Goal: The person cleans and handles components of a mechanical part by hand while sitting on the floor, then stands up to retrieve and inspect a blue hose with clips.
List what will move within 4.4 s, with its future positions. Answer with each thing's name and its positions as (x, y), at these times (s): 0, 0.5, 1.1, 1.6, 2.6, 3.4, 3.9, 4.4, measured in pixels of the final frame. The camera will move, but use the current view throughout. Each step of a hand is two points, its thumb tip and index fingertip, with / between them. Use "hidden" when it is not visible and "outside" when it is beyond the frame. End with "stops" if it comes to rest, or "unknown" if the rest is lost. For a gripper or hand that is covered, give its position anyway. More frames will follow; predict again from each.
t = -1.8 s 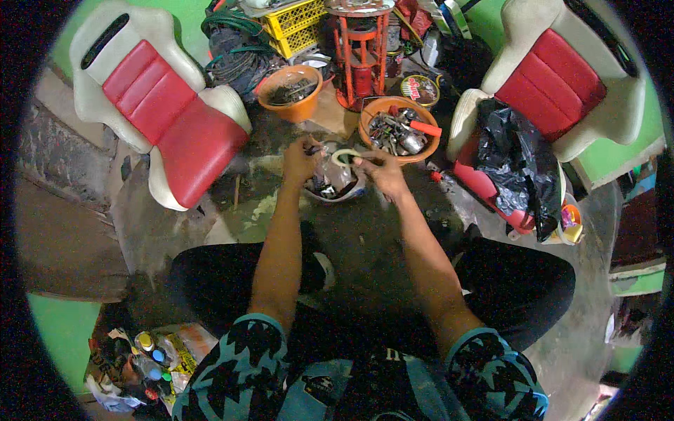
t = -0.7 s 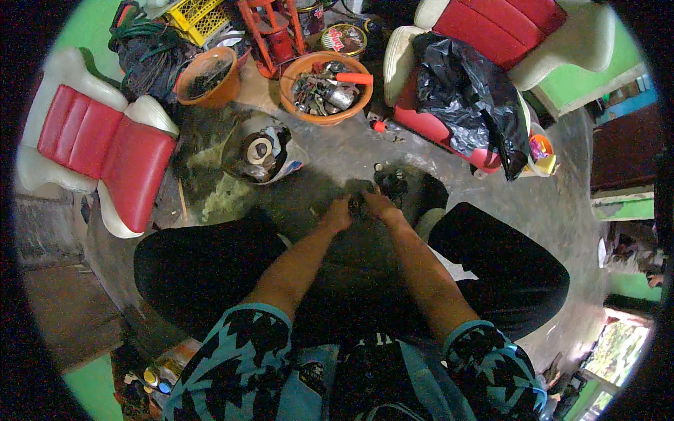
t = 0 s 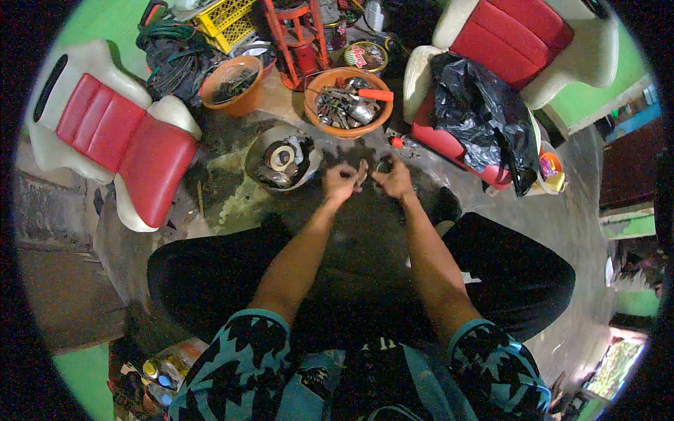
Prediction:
small round white-faced part: (383, 166) (294, 133) (288, 157) stops
handful of dark metal rings and parts: hidden hidden hidden hidden hidden (411, 201) (400, 203) (397, 186)
left hand: (359, 174)/(357, 174) (267, 137)/(259, 136) (342, 213)/(345, 204) (324, 228)/(326, 222) (276, 142)/(272, 132) (398, 207)/(393, 185) (400, 214)/(398, 189) (399, 202)/(398, 179)
right hand: (372, 175)/(384, 156) (289, 145)/(297, 117) (365, 205)/(356, 200) (358, 240)/(352, 231) (314, 138)/(317, 134) (417, 192)/(418, 187) (412, 195)/(411, 186) (413, 194)/(407, 189)

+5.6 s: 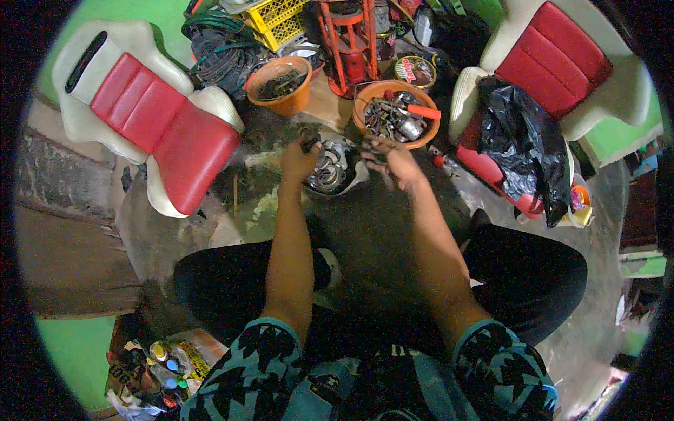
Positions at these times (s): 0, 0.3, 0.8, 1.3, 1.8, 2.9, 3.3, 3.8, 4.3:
handful of dark metal rings and parts: (310, 141) (314, 152) (321, 170) stops
handful of small nuts and washers: hidden hidden (434, 207) (434, 207) (427, 204) (374, 159) hidden hidden hidden
small red-capped part: (438, 160) (438, 160) (438, 160) (438, 160) (438, 160) (438, 160) (438, 160) (434, 164) (417, 181)
clear plastic bag of small parts: hidden hidden hidden hidden hidden hidden (445, 171) (443, 178) (438, 184)
left hand: (318, 149)/(308, 142) (357, 129)/(353, 126) (418, 212)/(417, 207) (411, 227)/(416, 215) (406, 226)/(407, 216) (324, 147)/(317, 143) (403, 153)/(401, 149) (436, 189)/(440, 165) (420, 191)/(422, 176)
right hand: (372, 145)/(364, 141) (438, 137)/(430, 137) (435, 226)/(435, 210) (426, 220)/(432, 208) (420, 212)/(426, 199) (364, 156)/(368, 149) (410, 181)/(413, 175) (441, 185)/(449, 173) (442, 190)/(452, 176)

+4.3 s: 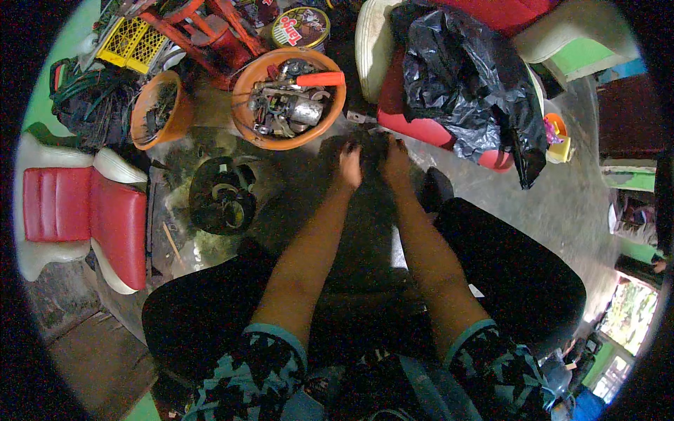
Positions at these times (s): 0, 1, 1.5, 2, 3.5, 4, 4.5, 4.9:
grey cut-down plastic parts tub: (225, 195) (225, 195) (234, 190) (234, 193) (357, 166) stops
small red-capped part: (351, 147) (253, 134) (220, 167) (220, 167) (220, 167) (220, 167) hidden hidden
clear plastic bag of small parts: (375, 147) (286, 110) (246, 158) (246, 158) (246, 158) hidden hidden hidden
left hand: (356, 162)/(353, 143) (251, 144)/(242, 134) (196, 193)/(180, 190) (218, 194)/(205, 188) (246, 88)/(247, 59) (165, 164)/(159, 144) (88, 244)/(89, 232) unknown
right hand: (381, 155)/(389, 134) (308, 139)/(308, 108) (267, 174)/(267, 153) (247, 187)/(262, 168) (354, 22)/outside (212, 62)/(206, 62) (76, 90)/(88, 89) unknown

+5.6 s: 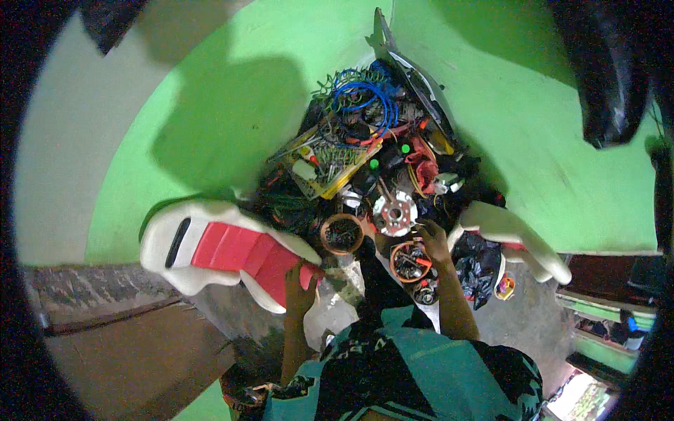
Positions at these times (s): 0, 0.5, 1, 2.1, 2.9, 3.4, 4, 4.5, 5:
blue jumper cable with red clamps: (363, 111) (358, 112) (358, 100) (294, 13) (393, 52) (379, 91) (375, 40) (194, 96) (73, 139)
green coiled hose: (348, 82) (348, 82) (342, 83) (295, 59) (308, 124) (318, 172) (318, 172) (318, 172) hidden
left hand: (314, 277)/(301, 264) (302, 245)/(290, 235) (311, 217)/(300, 209) (295, 217)/(286, 207) (307, 138)/(298, 119) (283, 131)/(296, 132) (209, 70)/(288, 67) (73, 131)/(95, 128) unknown
right hand: (419, 226)/(417, 220) (383, 133)/(384, 134) (374, 113)/(377, 117) outside (474, 2)/(476, 16) (477, 56)/(473, 74) unknown

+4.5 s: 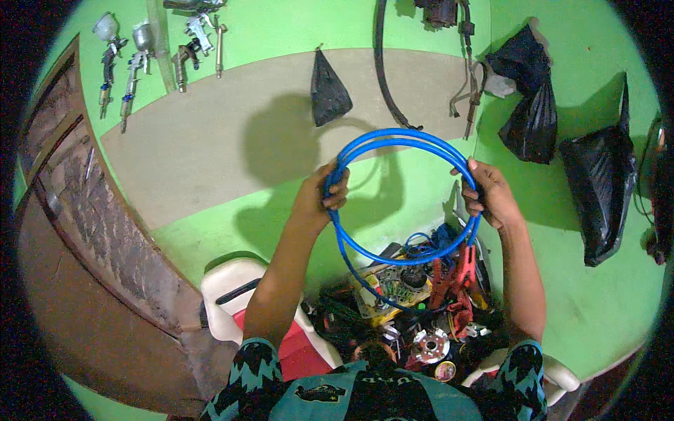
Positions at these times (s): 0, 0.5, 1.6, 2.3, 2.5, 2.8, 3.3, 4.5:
blue jumper cable with red clamps: (403, 200) (331, 165) (331, 11) outside outside outside outside hidden
left hand: (327, 160)/(344, 173) (237, 140)/(265, 152) outside outside outside outside (261, 0)/outside (320, 323)/(315, 314)
right hand: (471, 162)/(458, 173) (399, 111)/(398, 111) outside outside outside outside outside (448, 350)/(454, 347)

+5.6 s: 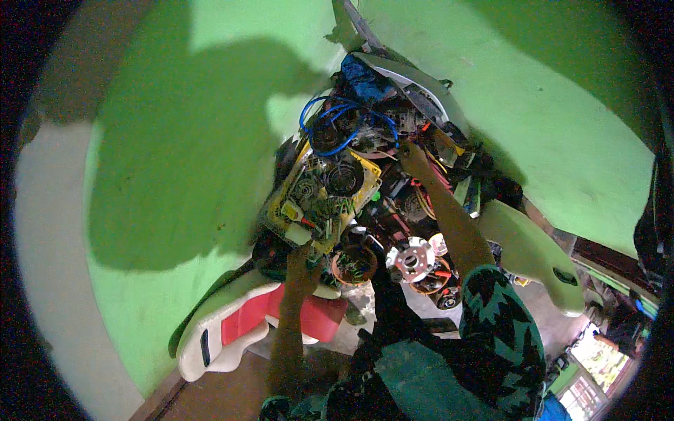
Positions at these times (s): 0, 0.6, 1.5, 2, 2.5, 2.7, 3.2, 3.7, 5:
blue jumper cable with black clamps: (345, 124) (373, 121) (369, 321) outside outside outside outside outside outside
left hand: (322, 262)/(310, 242) (324, 257)/(311, 236) (322, 339)/(293, 317) (390, 404)/(391, 386) outside outside outside/(443, 418) outside/(473, 409) outside
right hand: (397, 153)/(400, 144) (393, 141)/(395, 136) (453, 294)/(459, 272) (484, 412)/(486, 395) outside outside outside/(487, 407) (495, 419)/(505, 406) outside

